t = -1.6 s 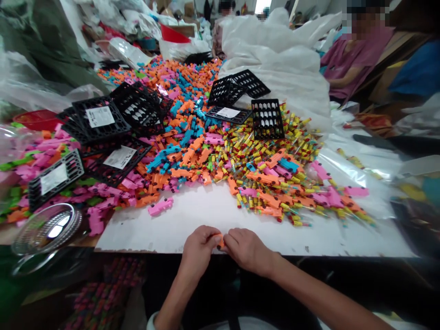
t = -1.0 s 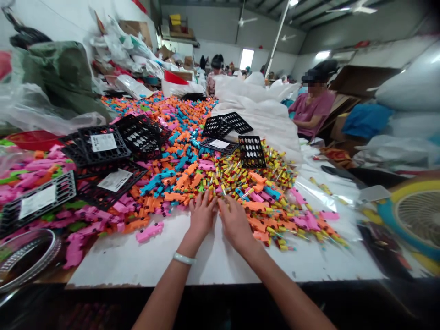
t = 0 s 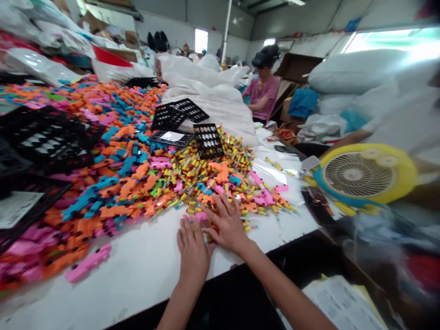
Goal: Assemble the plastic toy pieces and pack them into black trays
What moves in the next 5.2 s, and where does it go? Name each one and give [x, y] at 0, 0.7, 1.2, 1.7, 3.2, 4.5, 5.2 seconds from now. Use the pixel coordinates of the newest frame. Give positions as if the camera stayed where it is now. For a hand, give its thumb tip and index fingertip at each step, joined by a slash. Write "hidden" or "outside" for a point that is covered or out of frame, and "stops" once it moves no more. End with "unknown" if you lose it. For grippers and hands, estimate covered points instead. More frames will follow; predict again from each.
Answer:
bunch of yellow pen inserts: hidden hidden hidden hidden [202, 227] [187, 227] [179, 232]
orange toy car: hidden [241, 214] [241, 214] [249, 239] hidden hidden hidden
pink toy car: [199, 217] [216, 213] [217, 222] [217, 220] hidden hidden hidden
left hand: [211, 238]/[198, 217] [217, 231]/[216, 213] [213, 232]/[212, 221] [213, 229]/[211, 221] [203, 246]/[197, 230] [182, 259]/[186, 254] [172, 265]/[179, 259]
right hand: [208, 224]/[206, 204] [247, 179]/[250, 176] [261, 174]/[259, 169] [250, 243]/[250, 228] [213, 226]/[206, 223] [197, 224]/[195, 223] [183, 234]/[180, 227]

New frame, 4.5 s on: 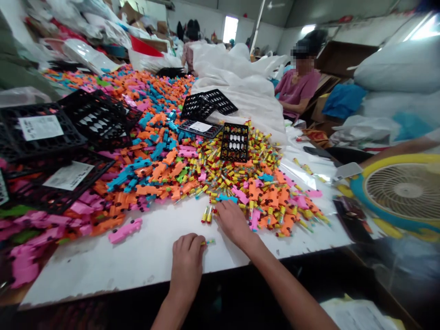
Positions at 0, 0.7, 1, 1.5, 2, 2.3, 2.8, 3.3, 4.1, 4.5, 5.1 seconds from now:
orange toy car: hidden hidden hidden hidden hidden hidden [187, 207] [183, 228] [186, 235] [189, 239] [196, 228]
bunch of yellow pen inserts: [208, 214] [200, 218] [203, 217] [198, 223] [196, 236] [204, 218] [203, 215] [212, 221] [214, 248] [213, 253] [223, 244]
left hand: [202, 244]/[206, 240] [193, 247]/[199, 243] [195, 247]/[199, 241] [191, 245]/[197, 241] [189, 239]/[193, 235] [175, 206]/[176, 213] [189, 217]/[188, 222] [193, 228]/[190, 229] [194, 235]/[190, 234] [196, 239]/[192, 237] [201, 227]/[199, 230]
right hand: [218, 214]/[216, 212] [204, 221]/[201, 214] [206, 225]/[205, 209] [193, 231]/[195, 210] [202, 238]/[196, 236] [196, 228]/[202, 223] [193, 218]/[197, 216] [203, 230]/[205, 224] [209, 245]/[205, 244] [210, 248]/[207, 248] [222, 237]/[217, 233]

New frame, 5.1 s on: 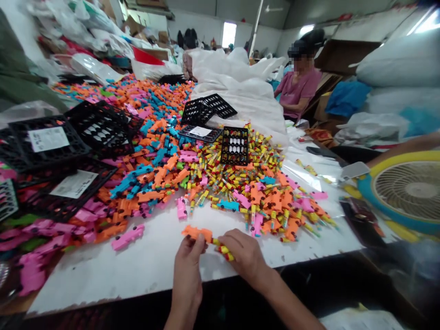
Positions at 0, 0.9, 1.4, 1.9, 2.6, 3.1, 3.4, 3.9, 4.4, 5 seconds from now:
orange toy car: [198, 234] hidden hidden [233, 225] stops
pink toy car: [181, 208] [193, 223] [199, 226] [206, 229] [207, 230] [201, 232] [199, 231] [202, 232] [202, 232] [201, 235]
bunch of yellow pen inserts: [225, 250] [208, 230] [218, 230] [231, 229] [234, 239] [223, 247] [213, 259] [229, 238] [228, 236] [216, 253]
left hand: [202, 233]/[201, 236] [195, 234]/[189, 226] unknown
right hand: [224, 243]/[219, 240] [192, 235]/[192, 228] unknown

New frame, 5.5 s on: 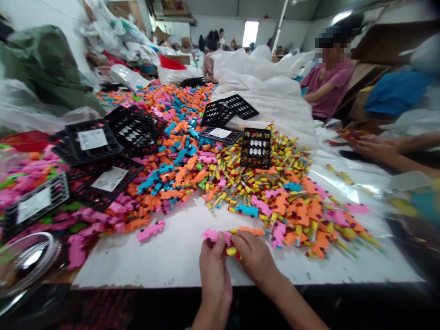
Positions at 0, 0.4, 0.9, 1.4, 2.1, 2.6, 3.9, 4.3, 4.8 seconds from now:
pink toy car: [151, 230] [151, 231] [187, 234] [221, 244] [231, 253] [229, 257] hidden hidden hidden
pink toy car: [217, 237] [253, 189] [253, 189] [253, 189] [253, 189] [253, 189] hidden hidden hidden
orange toy car: hidden hidden hidden hidden hidden hidden [186, 225] [206, 234] [215, 247]
bunch of yellow pen inserts: [234, 251] [289, 200] [223, 240] [242, 250] [251, 255] [246, 261] [216, 220] [224, 236] [236, 247]
left hand: [227, 232]/[223, 233] [154, 234]/[151, 226] [188, 241]/[181, 233] [219, 248]/[205, 227] [232, 255]/[231, 250] [228, 257]/[231, 255] [190, 221]/[190, 218] [204, 235]/[192, 216] [214, 251]/[217, 244]
right hand: [235, 244]/[228, 241] [285, 200]/[283, 184] [214, 239]/[210, 239] [230, 252]/[228, 250] [244, 257]/[238, 251] [240, 265]/[235, 263] [215, 220]/[213, 217] [215, 236]/[221, 246] [227, 249]/[223, 246]

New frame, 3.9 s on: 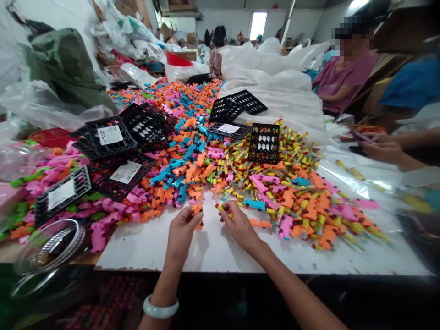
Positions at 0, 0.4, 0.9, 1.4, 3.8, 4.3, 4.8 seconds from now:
orange toy car: [197, 215] [216, 223] [224, 235] [225, 240] hidden hidden hidden
bunch of yellow pen inserts: [225, 212] [233, 226] [244, 236] [244, 242] hidden hidden hidden
left hand: [201, 212]/[200, 209] [214, 224]/[202, 207] [224, 239]/[226, 234] [226, 242]/[228, 239] unknown
right hand: [223, 211]/[222, 209] [224, 225]/[230, 235] [236, 237]/[232, 235] [235, 246]/[231, 246] unknown

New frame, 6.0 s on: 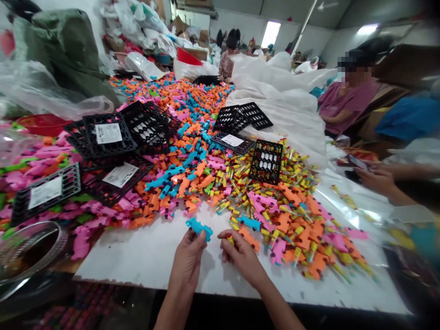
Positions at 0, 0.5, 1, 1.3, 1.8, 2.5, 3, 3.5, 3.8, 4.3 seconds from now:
blue toy car: [199, 228] [209, 241] [206, 246] [224, 238] [271, 199] stops
orange toy car: hidden hidden hidden hidden hidden [184, 232] [183, 233] [179, 229] [198, 246] [202, 247]
bunch of yellow pen inserts: [222, 244] [228, 250] hidden hidden hidden hidden hidden hidden hidden hidden
bunch of yellow pen inserts: hidden hidden hidden hidden hidden [220, 218] [217, 217] [221, 230] [220, 248] [227, 245]
left hand: [205, 233]/[201, 229] [220, 245]/[212, 241] [218, 247]/[208, 244] [224, 243]/[221, 242] [195, 222]/[192, 208] [187, 236]/[186, 233] [185, 236]/[180, 228] [178, 233]/[175, 227] [202, 240]/[196, 232] [207, 248]/[208, 244]
right hand: [222, 240]/[218, 240] [227, 256]/[220, 251] [221, 261]/[220, 257] [238, 248]/[240, 254] [224, 214]/[217, 207] [229, 216]/[222, 211] [217, 217]/[217, 220] [213, 232]/[215, 226] [206, 248]/[209, 251] [221, 247]/[218, 243]

